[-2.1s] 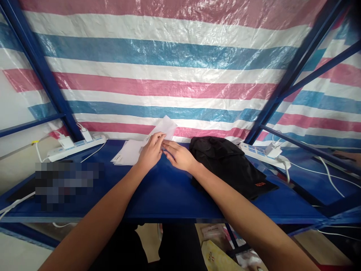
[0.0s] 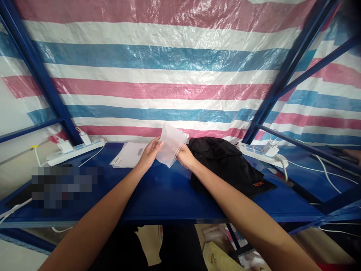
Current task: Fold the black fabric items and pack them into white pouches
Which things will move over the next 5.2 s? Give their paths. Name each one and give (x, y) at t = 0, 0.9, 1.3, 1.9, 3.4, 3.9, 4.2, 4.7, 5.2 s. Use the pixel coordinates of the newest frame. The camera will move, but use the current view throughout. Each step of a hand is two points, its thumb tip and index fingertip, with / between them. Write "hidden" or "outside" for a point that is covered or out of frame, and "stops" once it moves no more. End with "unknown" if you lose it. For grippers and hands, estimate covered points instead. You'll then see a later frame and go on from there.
translucent white pouch: (171, 144) (154, 143) (135, 154) (130, 154) stops
black fabric garment with orange logo: (225, 166) (225, 166) (225, 166) (220, 166) (169, 167) (175, 172) (171, 175) (165, 179) (163, 185)
left hand: (162, 142)/(162, 137) (149, 139)/(145, 137) (130, 146)/(122, 145) (185, 156)/(187, 153) (203, 178)/(199, 170) (199, 174)/(207, 170) (163, 181)/(163, 176) (164, 194)/(167, 183) (164, 223)/(184, 198)
right hand: (166, 145)/(163, 143) (170, 142)/(168, 143) (171, 146)/(169, 146) (222, 144)/(227, 144) (185, 145)/(190, 147) (191, 147)/(192, 143) (167, 144)/(167, 138) (160, 147)/(158, 148) (161, 150)/(162, 147)

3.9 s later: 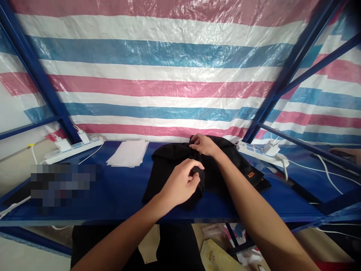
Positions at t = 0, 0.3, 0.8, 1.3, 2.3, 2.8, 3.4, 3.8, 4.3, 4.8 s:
black fabric garment with orange logo: (174, 172) (169, 175) (162, 179) (161, 184) (159, 161) (162, 161) (162, 154) (166, 155) (165, 152) (160, 153)
left hand: (198, 174)/(206, 170) (161, 181)/(161, 176) (162, 194)/(165, 183) (162, 223)/(182, 198) unknown
right hand: (190, 146)/(192, 142) (166, 143)/(166, 137) (159, 146)/(157, 146) (160, 149)/(161, 146) (166, 147)/(167, 148) (169, 148)/(169, 146) (171, 153)/(168, 147) (172, 145)/(174, 139) (171, 150)/(172, 142) (172, 164)/(167, 163)

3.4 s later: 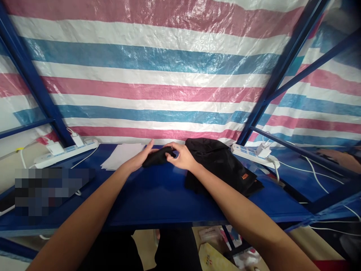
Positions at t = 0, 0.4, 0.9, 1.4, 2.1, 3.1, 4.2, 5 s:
black fabric garment with orange logo: (158, 157) (162, 157) (162, 155) (157, 155) (160, 154) (163, 157) (165, 157) (169, 158)
left hand: (156, 144)/(164, 153) (163, 154)/(163, 146) (164, 158)/(163, 150) unknown
right hand: (167, 155)/(164, 150) (168, 148)/(170, 142) (167, 152)/(168, 144) (168, 167)/(163, 165) (168, 161)/(167, 160) (169, 158)/(167, 159) (168, 158)/(166, 156) (165, 161)/(165, 157)

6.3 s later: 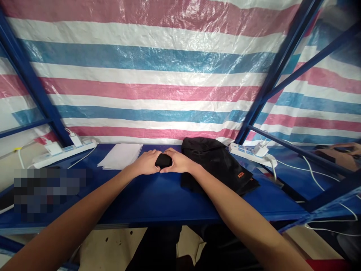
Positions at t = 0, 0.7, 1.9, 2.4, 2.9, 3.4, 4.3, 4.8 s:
translucent white pouch: (121, 156) (121, 156) (124, 156) (126, 142) (149, 139) (150, 149) (149, 154) (151, 151)
black fabric garment with orange logo: (164, 160) (162, 154) (172, 142) (170, 142) (160, 145) (159, 151) stops
left hand: (158, 167)/(162, 157) (152, 161)/(159, 140) (131, 157)/(128, 149) (126, 144)/(129, 137) (142, 153)/(150, 135) (155, 164)/(155, 136) (154, 162)/(155, 145) (152, 152)/(154, 147)
right hand: (161, 169)/(160, 156) (162, 161)/(159, 149) (174, 146)/(176, 139) (172, 146)/(175, 138) (162, 151)/(160, 143) (162, 157)/(154, 148) (163, 157)/(158, 150) (156, 160)/(155, 152)

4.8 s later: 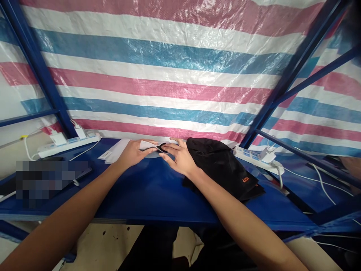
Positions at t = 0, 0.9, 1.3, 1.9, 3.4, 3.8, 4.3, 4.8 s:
translucent white pouch: (155, 148) (164, 144) (164, 146) (169, 144) (84, 140) (80, 141) (83, 139) (83, 140)
black fabric garment with orange logo: (161, 149) (165, 148) (164, 149) (170, 147) (84, 143) (80, 143) (84, 140) (84, 141)
left hand: (156, 149)/(158, 144) (156, 141)/(150, 128) (165, 148)/(169, 143) (151, 141)/(153, 141) (121, 136)/(116, 134) (113, 142)/(106, 135) (114, 144)/(97, 135) unknown
right hand: (160, 157)/(158, 149) (180, 136)/(180, 138) (169, 146)/(165, 146) (183, 135)/(183, 137) (178, 139)/(178, 141) (177, 139)/(177, 142) (171, 146)/(172, 147) (189, 147)/(193, 146)

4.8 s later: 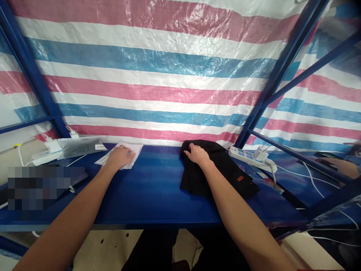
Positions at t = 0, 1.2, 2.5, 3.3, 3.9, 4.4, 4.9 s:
black fabric garment with orange logo: (215, 167) (215, 168) (169, 168) (158, 176) (162, 189) (159, 163) (163, 165)
right hand: (185, 149)/(190, 148) (187, 148)/(187, 149) (183, 150)/(181, 140) (156, 153)/(156, 149) (175, 140)/(173, 146) (167, 146)/(166, 142) (166, 153)/(169, 151)

